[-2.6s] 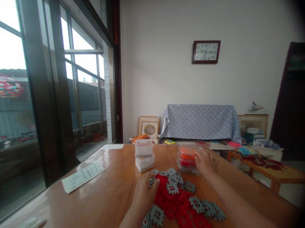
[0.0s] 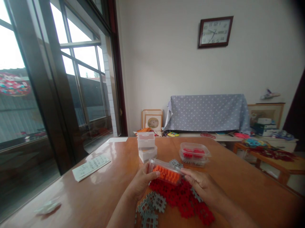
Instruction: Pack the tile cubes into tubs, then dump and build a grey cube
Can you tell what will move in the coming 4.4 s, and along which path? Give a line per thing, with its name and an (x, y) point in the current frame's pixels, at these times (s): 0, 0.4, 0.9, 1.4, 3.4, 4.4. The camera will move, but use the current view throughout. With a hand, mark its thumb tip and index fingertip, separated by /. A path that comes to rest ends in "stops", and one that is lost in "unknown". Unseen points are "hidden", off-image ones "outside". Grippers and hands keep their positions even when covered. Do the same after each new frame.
clear plastic tub: (167, 174) (166, 173) (167, 172) (171, 175) hidden (158, 160)
clear plastic lid: (167, 167) (166, 165) (167, 165) (173, 168) (187, 148) (184, 150)
bunch of orange tiles: (167, 175) (167, 174) (168, 173) (170, 175) hidden (177, 175)
left hand: (160, 173)/(161, 165) (159, 169)/(162, 165) (160, 169)/(161, 164) (176, 186)/(169, 165) unknown
right hand: (187, 177)/(179, 171) (188, 176)/(181, 172) (187, 175)/(182, 169) (181, 181)/(176, 176) (195, 166)/(193, 164) (194, 166)/(191, 163)

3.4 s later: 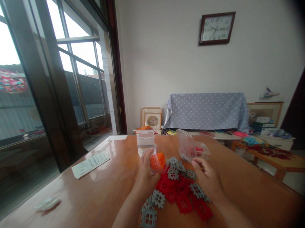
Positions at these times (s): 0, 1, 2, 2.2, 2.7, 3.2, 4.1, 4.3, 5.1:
clear plastic tub: hidden (158, 158) (166, 174) (166, 172) (169, 176) (173, 180) (169, 180) (157, 168) (122, 166)
clear plastic lid: (187, 146) (183, 148) (177, 167) (181, 160) (177, 171) (176, 175) (172, 175) (158, 162) (122, 160)
right hand: (194, 164)/(192, 162) (193, 164)/(190, 161) (193, 164)/(189, 161) (196, 161)/(193, 159) (192, 164)/(189, 163) (185, 166)/(182, 163) (184, 167)/(183, 160) (192, 163)/(188, 158) (190, 166)/(189, 164)

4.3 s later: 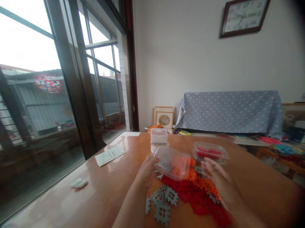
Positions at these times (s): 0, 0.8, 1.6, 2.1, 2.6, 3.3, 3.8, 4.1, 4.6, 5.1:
clear plastic tub: (172, 165) (137, 159) (137, 159) (140, 159) (137, 157) stops
clear plastic lid: (172, 160) (137, 154) (137, 155) (140, 155) (136, 153) stops
clear plastic tub: (210, 153) (210, 153) (210, 153) (210, 153) (210, 153) (210, 153) (210, 153) (207, 150) (208, 150) (197, 156)
clear plastic lid: (211, 148) (211, 148) (211, 148) (211, 148) (211, 148) (211, 148) (211, 148) (208, 145) (209, 144) (198, 150)
bunch of red tiles: (209, 153) (209, 153) (209, 153) (209, 153) (209, 153) (209, 153) (209, 153) (205, 151) (204, 150) (189, 157)
left hand: (160, 160)/(159, 156) (133, 155)/(124, 157) (131, 157)/(121, 159) (135, 158)/(132, 149) (142, 165)/(144, 160) (149, 159)/(147, 156) (165, 163)/(165, 160) (167, 163)/(167, 161) (168, 165)/(169, 162) (179, 174)/(168, 153)
right hand: (208, 164)/(204, 159) (205, 168)/(204, 165) (209, 193)/(200, 185) (200, 185)/(194, 176) (199, 185)/(194, 176) (202, 175)/(198, 168) (214, 159)/(213, 152) (214, 156)/(211, 152) (213, 155)/(211, 154) (197, 162)/(193, 160)

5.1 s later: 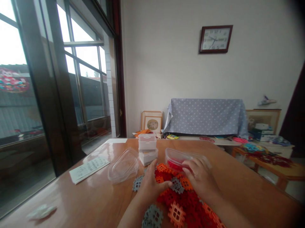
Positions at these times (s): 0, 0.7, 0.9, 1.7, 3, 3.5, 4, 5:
clear plastic tub: (186, 164) (168, 175) (169, 175) (170, 173) (165, 168) (161, 161) (167, 168) (168, 172)
clear plastic lid: (187, 158) (173, 170) (173, 170) (173, 167) (185, 160) (184, 157) (171, 162) (169, 166)
bunch of red tiles: (178, 165) (167, 177) (168, 176) (170, 175) (170, 174) (172, 181) stops
left hand: (169, 183)/(157, 161) (168, 179)/(165, 163) (168, 178)/(165, 164) (167, 174)/(163, 162) (157, 178)/(163, 158) (161, 172)/(147, 152) (167, 179)/(155, 156) (156, 167)/(160, 165)
right hand: (186, 169)/(182, 166) (179, 180)/(173, 176) (180, 179)/(173, 174) (186, 173)/(178, 165) (194, 170)/(193, 166) (196, 169)/(195, 166) (187, 178)/(182, 169) (179, 185)/(171, 176)

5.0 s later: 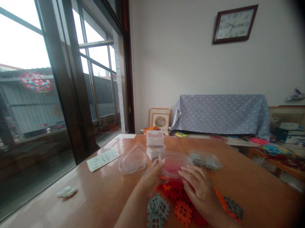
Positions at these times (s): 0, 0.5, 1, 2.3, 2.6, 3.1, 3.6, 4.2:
clear plastic tub: (175, 167) hidden hidden (133, 160) stops
clear plastic lid: (176, 161) hidden hidden (132, 155) stops
right hand: (186, 180)/(178, 172) (186, 181)/(185, 166) (186, 180)/(184, 167) (191, 173)/(189, 169) (193, 172)/(191, 167) (195, 172)/(193, 167) (198, 171)/(196, 165) (210, 167)/(209, 161)

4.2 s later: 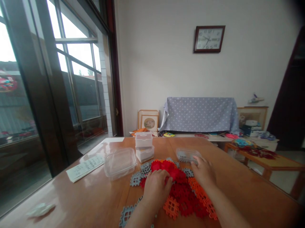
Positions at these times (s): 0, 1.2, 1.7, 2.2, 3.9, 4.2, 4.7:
clear plastic tub: (188, 156) (175, 157) (168, 167) hidden (162, 159) (163, 164) (167, 166)
clear plastic lid: (188, 152) (176, 151) (169, 161) (180, 155) (181, 154) (174, 155) (168, 161)
bunch of grey tiles: (186, 157) (175, 159) (170, 166) hidden (178, 182) stops
left hand: (169, 178)/(169, 181) (169, 175)/(156, 159) (169, 181)/(162, 159) unknown
right hand: (194, 162)/(193, 157) (182, 162)/(179, 160) (179, 175)/(174, 173) (187, 168)/(184, 163) (190, 164)/(187, 160) (184, 169)/(179, 162) (180, 177)/(173, 170)

